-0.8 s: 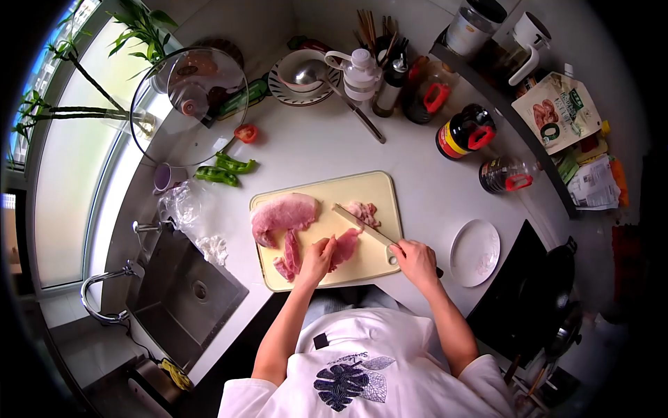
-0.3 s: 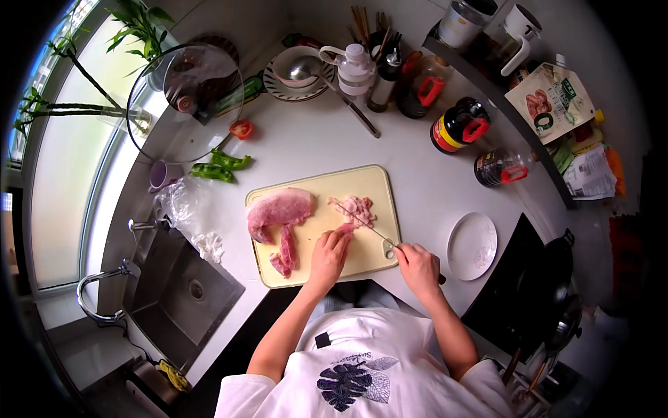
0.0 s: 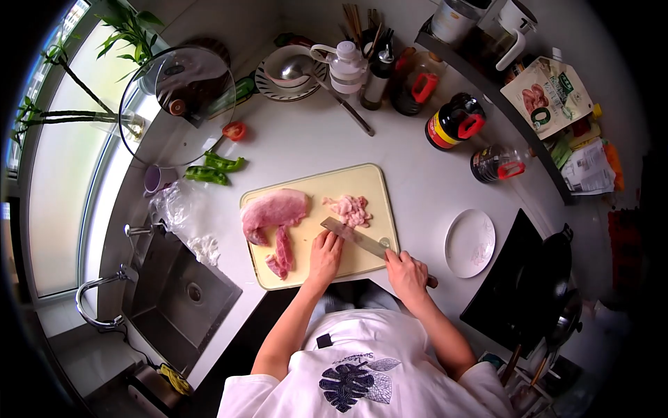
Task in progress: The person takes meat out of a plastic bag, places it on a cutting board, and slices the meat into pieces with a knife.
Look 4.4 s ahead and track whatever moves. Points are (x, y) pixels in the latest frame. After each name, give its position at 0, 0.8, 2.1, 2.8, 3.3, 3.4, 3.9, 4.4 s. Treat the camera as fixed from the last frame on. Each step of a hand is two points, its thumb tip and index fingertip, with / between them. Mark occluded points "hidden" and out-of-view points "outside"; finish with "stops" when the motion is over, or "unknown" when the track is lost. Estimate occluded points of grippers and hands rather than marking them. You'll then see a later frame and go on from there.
kitchen knife: (376, 249) (384, 247) (368, 246) (387, 252) (367, 247) (367, 246) (374, 249) (382, 261)
right hand: (388, 261)/(391, 254) (393, 256)/(396, 254) (379, 257)/(383, 255) (392, 259)/(398, 261) (375, 255)/(381, 256) (375, 255)/(381, 255) (377, 254)/(383, 255) (386, 267)/(392, 269)

